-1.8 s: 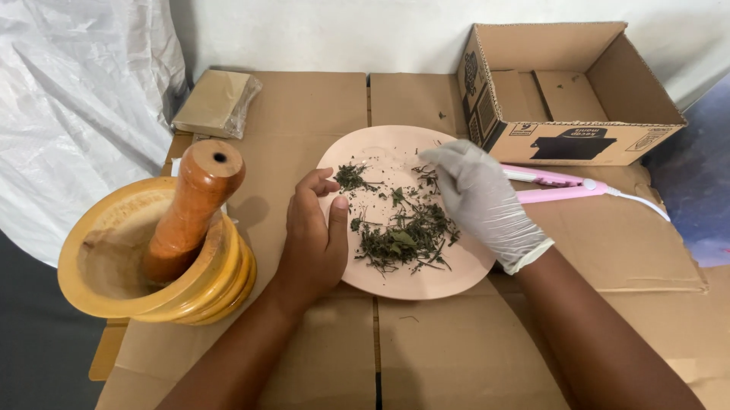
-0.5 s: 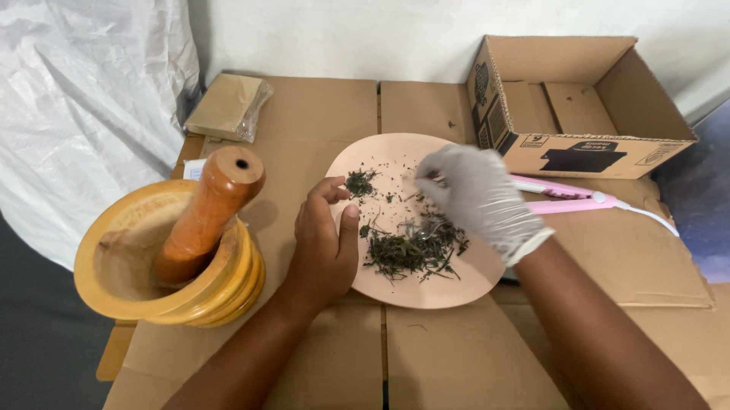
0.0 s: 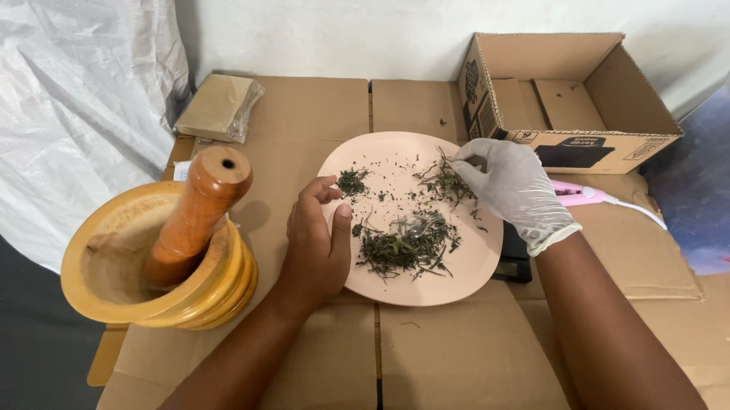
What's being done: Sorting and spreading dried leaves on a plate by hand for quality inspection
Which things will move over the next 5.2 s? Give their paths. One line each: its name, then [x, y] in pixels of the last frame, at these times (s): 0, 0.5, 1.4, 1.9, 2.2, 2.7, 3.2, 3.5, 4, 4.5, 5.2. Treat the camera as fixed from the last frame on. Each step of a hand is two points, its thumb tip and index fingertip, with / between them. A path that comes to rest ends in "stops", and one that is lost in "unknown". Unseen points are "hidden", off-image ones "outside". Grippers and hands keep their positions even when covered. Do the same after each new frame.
pile of dried green leaves and stems: [405, 245] [405, 245] [390, 247] [405, 244] [409, 240] [408, 243] stops
right hand: [458, 170]/[455, 163] [439, 195]/[433, 197] [394, 244]/[400, 239] [419, 238]/[403, 230] [407, 239]/[404, 230] [413, 219]/[403, 202] [415, 232]/[402, 225] [439, 213]/[428, 205] [421, 210]/[418, 208] [406, 213]/[402, 207] [402, 197]/[386, 182]

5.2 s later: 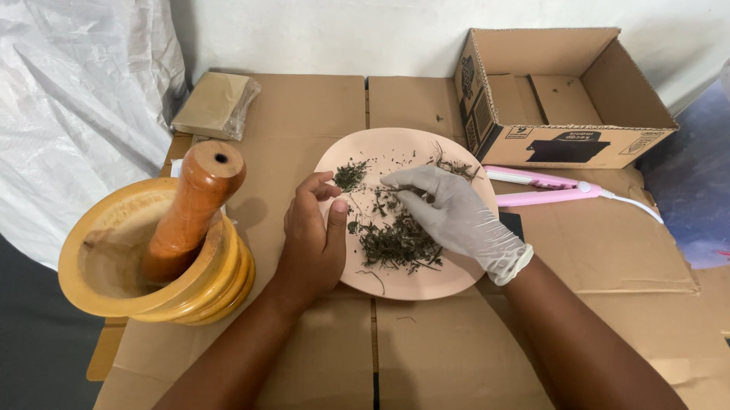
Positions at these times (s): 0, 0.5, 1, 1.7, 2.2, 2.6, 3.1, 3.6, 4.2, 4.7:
left hand: [336, 204]/[331, 178] [336, 204]/[331, 178] [336, 204]/[332, 178] [339, 203]/[333, 177] [351, 204]/[340, 179] [353, 217]/[342, 187] [327, 234]/[344, 197] [329, 222]/[332, 191] [329, 219]/[330, 188] [325, 218]/[325, 186]
right hand: [398, 193]/[381, 178] [396, 196]/[405, 185] [401, 207]/[390, 181] [416, 192]/[393, 156] [417, 176]/[409, 157] [447, 157]/[442, 145] [419, 211]/[416, 203] [439, 203]/[428, 201] [407, 212]/[398, 206] [414, 202]/[412, 198]

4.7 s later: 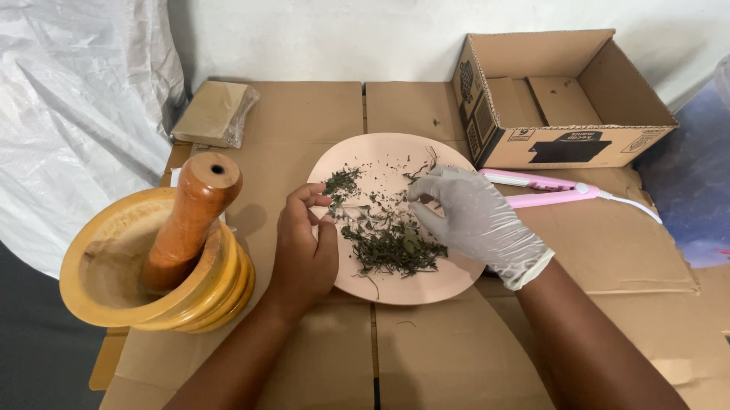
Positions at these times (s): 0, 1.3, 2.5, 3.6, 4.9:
right hand: [411, 206]/[409, 202] [396, 200]/[385, 183] [398, 258]/[395, 242] [400, 214]/[379, 204] [388, 222]/[386, 224]

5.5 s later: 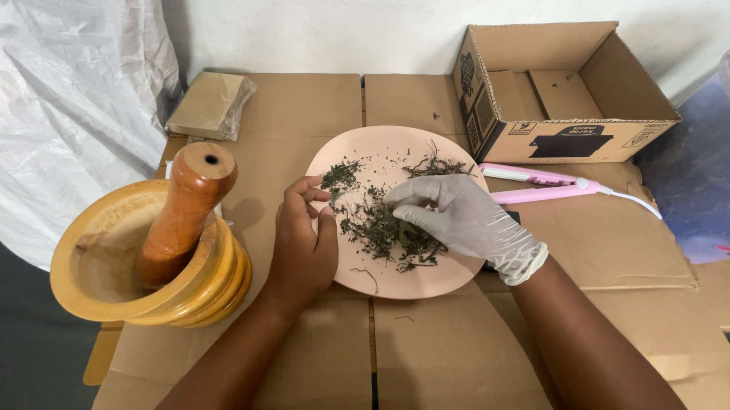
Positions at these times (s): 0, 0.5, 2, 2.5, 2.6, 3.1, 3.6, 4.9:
right hand: [396, 213]/[383, 201] [403, 209]/[384, 191] [426, 176]/[415, 144] [425, 189]/[413, 180] [410, 211]/[404, 202] [396, 229]/[385, 214] [384, 227]/[374, 213] [399, 234]/[387, 217]

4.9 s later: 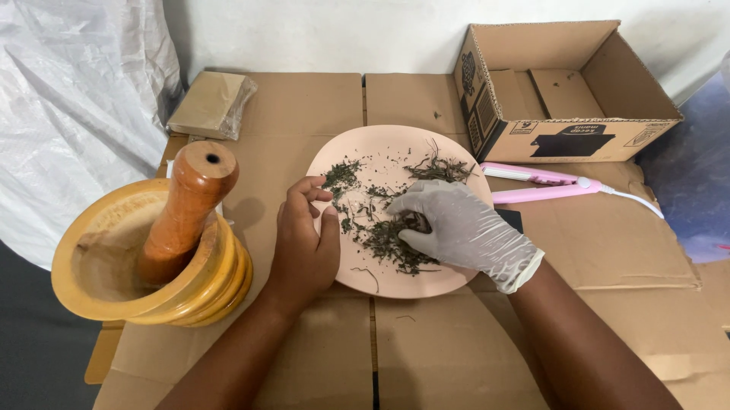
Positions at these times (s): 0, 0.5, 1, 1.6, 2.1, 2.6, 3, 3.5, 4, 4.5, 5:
right hand: [400, 233]/[388, 216] [390, 229]/[378, 223] [401, 193]/[382, 183] [391, 199]/[392, 186] [399, 204]/[383, 179] [398, 213]/[386, 170] [436, 159]/[439, 139] [435, 192]/[419, 187] [428, 196]/[411, 193] [437, 190]/[408, 186] [433, 198]/[413, 188]

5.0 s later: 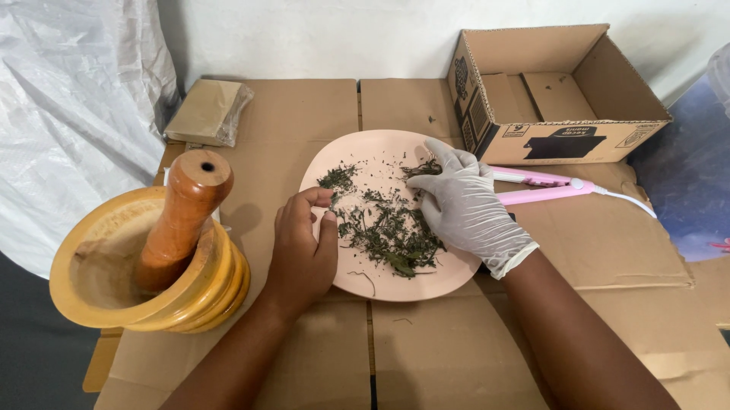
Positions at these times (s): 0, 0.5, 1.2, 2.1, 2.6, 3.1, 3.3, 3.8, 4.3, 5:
pile of dried green leaves and stems: [394, 233] [394, 233] [393, 233] [392, 243] [393, 233] [376, 226] [378, 222] [389, 222] stops
right hand: [428, 201]/[409, 192] [426, 200]/[417, 178] [412, 206]/[390, 206] [398, 248]/[410, 231] [433, 270]/[428, 236] [365, 276]/[385, 262] [382, 240]/[395, 236] [432, 223]/[424, 216] [420, 217]/[411, 211] [435, 176]/[430, 163]

